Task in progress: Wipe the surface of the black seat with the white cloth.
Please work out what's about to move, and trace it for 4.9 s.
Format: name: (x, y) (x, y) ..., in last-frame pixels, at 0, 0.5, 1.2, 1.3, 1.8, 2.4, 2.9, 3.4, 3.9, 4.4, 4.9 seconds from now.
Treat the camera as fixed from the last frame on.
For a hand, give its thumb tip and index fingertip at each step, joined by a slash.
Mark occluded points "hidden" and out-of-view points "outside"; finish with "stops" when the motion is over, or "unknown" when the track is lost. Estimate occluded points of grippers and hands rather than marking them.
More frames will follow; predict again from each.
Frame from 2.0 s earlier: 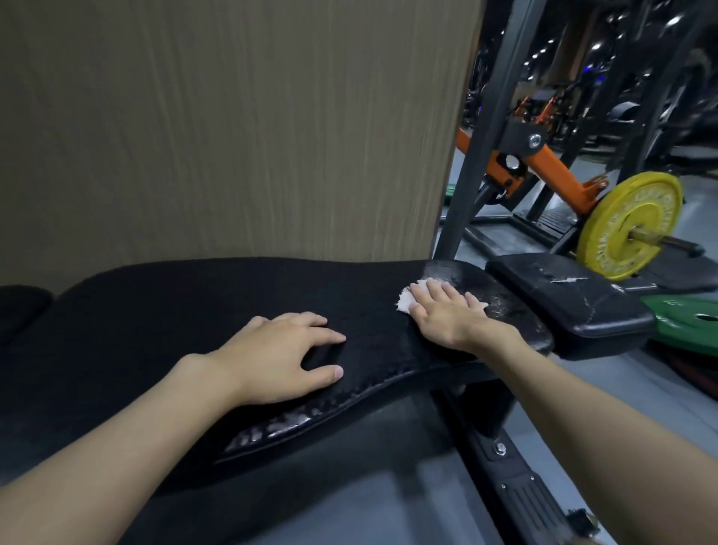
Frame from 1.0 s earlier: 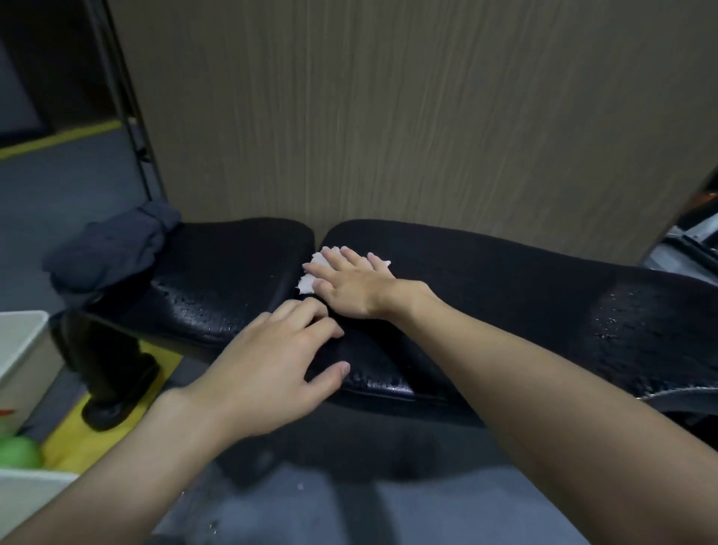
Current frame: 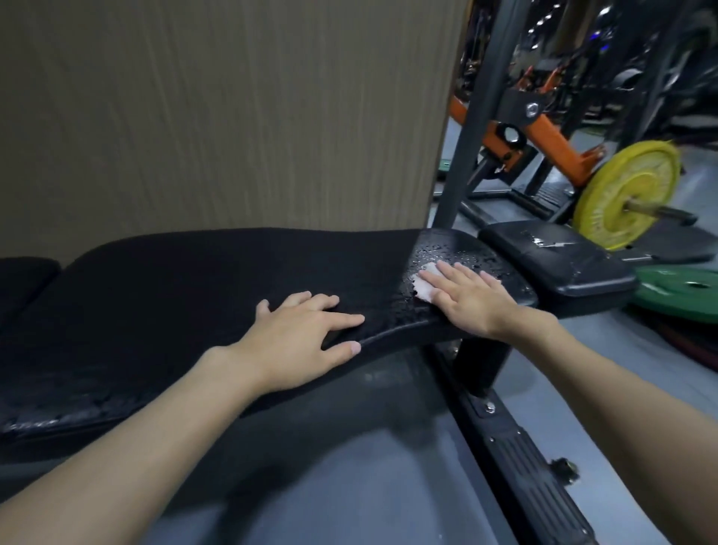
white cloth with zigzag edges: (441, 283) (424, 300) (60, 382) (16, 390) (175, 399) (267, 373) (383, 329) (428, 309) (463, 294) (495, 283) (493, 263)
left hand: (358, 344)/(365, 312) (291, 340)/(307, 317) outside/(24, 361) outside (38, 343)/(80, 361) (172, 342)/(198, 335) (256, 332)/(280, 308) (386, 307)/(403, 277) (384, 312)/(411, 270) (381, 311)/(413, 266) (396, 299)/(389, 243)
right hand: (433, 288)/(419, 268) (417, 308)/(409, 284) (9, 426)/(42, 367) outside (214, 420)/(146, 393) (253, 395)/(245, 357) (371, 340)/(374, 310) (418, 315)/(419, 293) (450, 298)/(473, 287) (465, 284)/(498, 279) (481, 262)/(503, 276)

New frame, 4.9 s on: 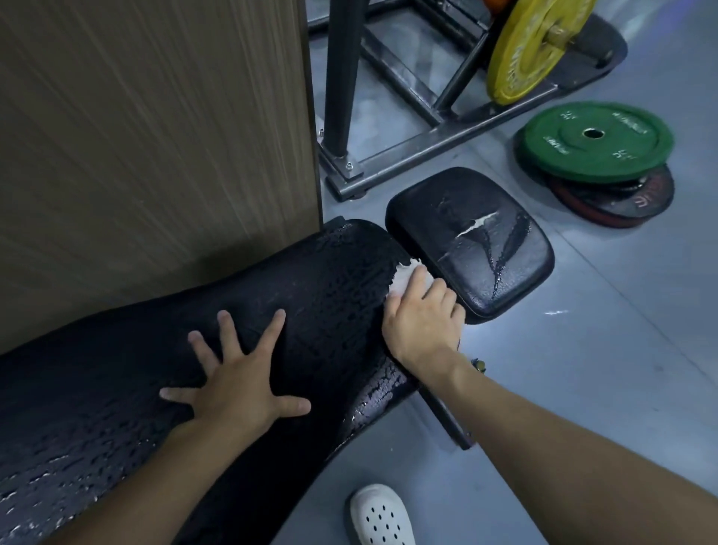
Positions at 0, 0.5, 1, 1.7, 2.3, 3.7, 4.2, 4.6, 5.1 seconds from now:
white cloth with zigzag edges: (412, 281) (407, 284) (341, 230) (278, 252) (204, 289) outside outside outside outside
left hand: (312, 404)/(282, 308) (274, 370)/(244, 283) (273, 374)/(245, 286) (179, 411)/(133, 329) (79, 475)/outside outside outside outside outside
right hand: (399, 295)/(423, 286) (392, 303)/(422, 277) (339, 241)/(350, 220) (272, 257)/(288, 253) (198, 293)/(224, 283) outside outside outside outside

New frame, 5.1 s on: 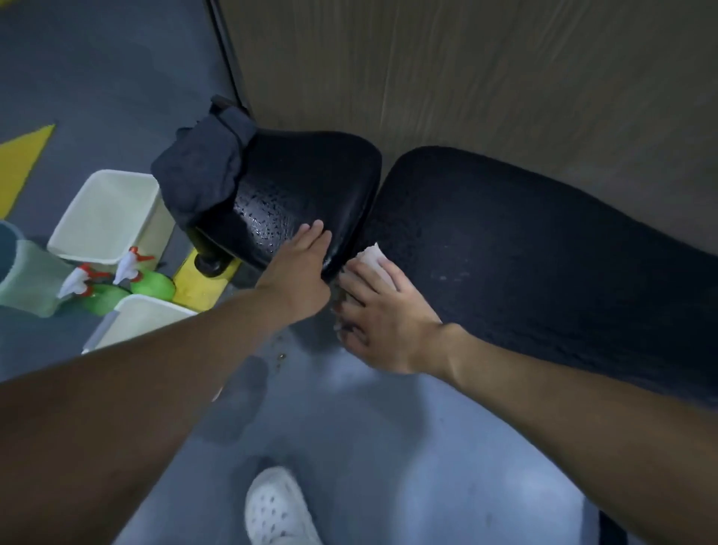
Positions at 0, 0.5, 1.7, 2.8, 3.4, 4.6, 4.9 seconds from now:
white cloth with zigzag edges: (365, 273) (388, 314) outside outside outside outside outside
left hand: (314, 274)/(325, 222) (338, 277)/(373, 248) outside outside outside outside outside
right hand: (345, 328)/(344, 312) (398, 363)/(365, 338) outside outside outside outside outside

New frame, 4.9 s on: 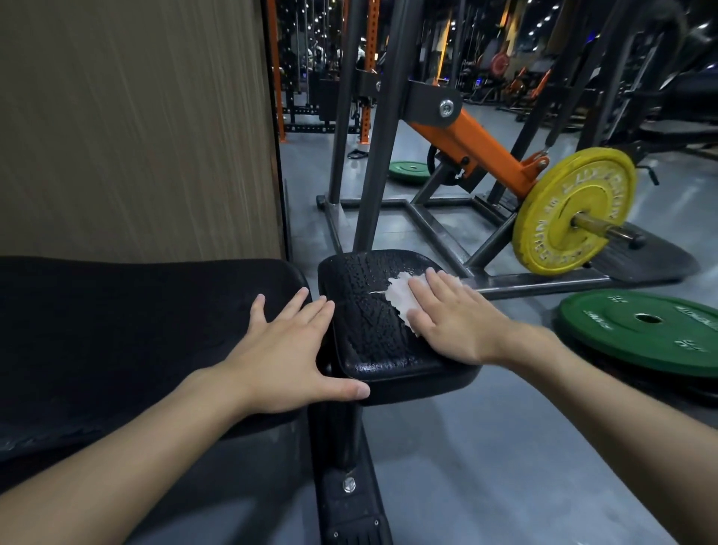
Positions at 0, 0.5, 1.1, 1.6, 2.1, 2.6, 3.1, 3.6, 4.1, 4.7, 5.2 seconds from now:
white cloth with zigzag edges: (411, 296) (383, 254) (403, 261) (423, 295) (408, 354) (463, 332) (449, 298) (437, 274) (394, 255) (374, 287) (350, 325)
left hand: (370, 392)/(332, 295) (368, 387)/(335, 301) (370, 389)/(336, 299) (373, 391)/(329, 280) (346, 393)/(336, 292) (371, 388)/(343, 297) (373, 384)/(343, 291) (372, 348)/(331, 280) (373, 343)/(327, 274) (354, 347)/(282, 282) (288, 311)/(288, 303)
right hand: (411, 306)/(409, 276) (382, 255)/(393, 242) (402, 266)/(407, 245) (426, 302)/(420, 271) (398, 386)/(397, 338) (465, 332)/(476, 310) (450, 304)/(460, 286) (431, 282)/(442, 275) (399, 262)/(398, 250) (315, 268)/(312, 278) (336, 389)/(333, 395)

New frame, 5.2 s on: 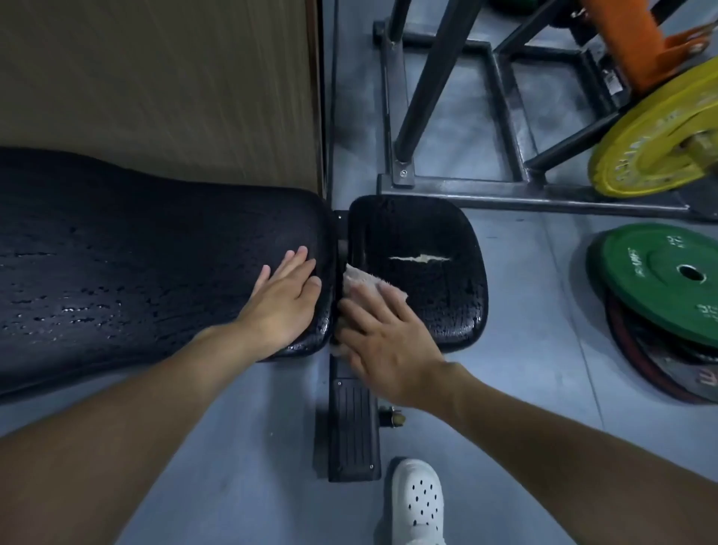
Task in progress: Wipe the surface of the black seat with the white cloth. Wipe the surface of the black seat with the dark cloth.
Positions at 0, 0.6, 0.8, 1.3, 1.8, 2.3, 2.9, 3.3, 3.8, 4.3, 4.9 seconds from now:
white cloth with zigzag edges: (366, 290) (422, 324) (452, 318) (435, 284) (420, 235) (331, 279) outside outside outside outside outside
left hand: (313, 276)/(315, 254) (377, 291)/(380, 266) (382, 288)/(381, 267) (385, 304)/(378, 263) (362, 308)/(372, 261) (301, 277)/(299, 268) outside outside outside outside outside
right hand: (344, 351)/(343, 342) (450, 361)/(405, 346) (471, 351)/(435, 323) (429, 319)/(426, 282) (401, 263)/(408, 232) (340, 251)/(331, 278) outside outside outside outside outside

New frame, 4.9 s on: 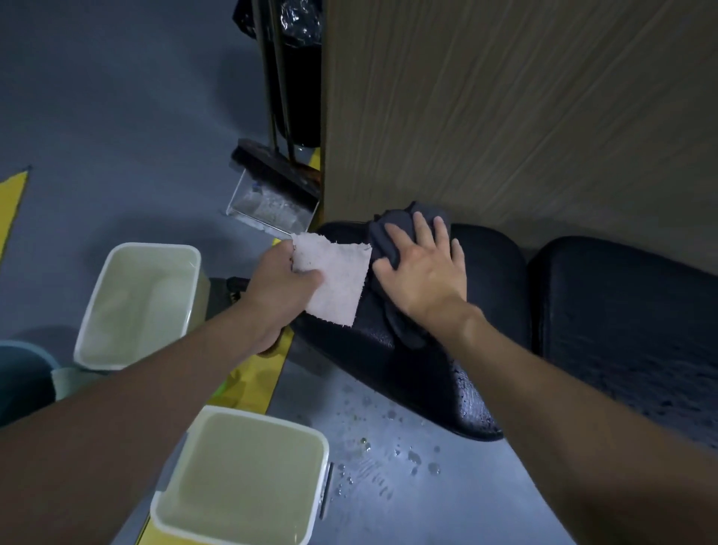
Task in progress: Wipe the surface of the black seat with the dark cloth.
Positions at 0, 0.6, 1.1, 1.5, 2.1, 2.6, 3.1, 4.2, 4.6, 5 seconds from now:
white cloth with zigzag edges: (331, 278) (341, 293) (354, 287) (364, 283) (367, 283) (362, 301) (362, 305) (368, 293) (330, 281) (342, 277)
dark grey cloth: (408, 264) (425, 264) (432, 334) (443, 247) (465, 326) (452, 260) (479, 332) (466, 384) (491, 344) (502, 273)
left hand: (318, 274)/(321, 256) (349, 294)/(324, 270) (355, 294)/(362, 264) (374, 300)/(376, 264) (380, 293)/(380, 261) (393, 349)/(372, 264) (384, 319)/(375, 304) (401, 327)/(379, 265) (435, 336)/(417, 269) (429, 363)/(415, 272)
right hand: (381, 257)/(389, 223) (395, 260)/(409, 226) (419, 359)/(424, 306) (430, 239)/(439, 214) (446, 333)/(457, 283) (422, 265)/(436, 223) (462, 341)/(469, 296) (452, 441)/(475, 394) (488, 324)/(502, 307) (478, 251)/(474, 257)

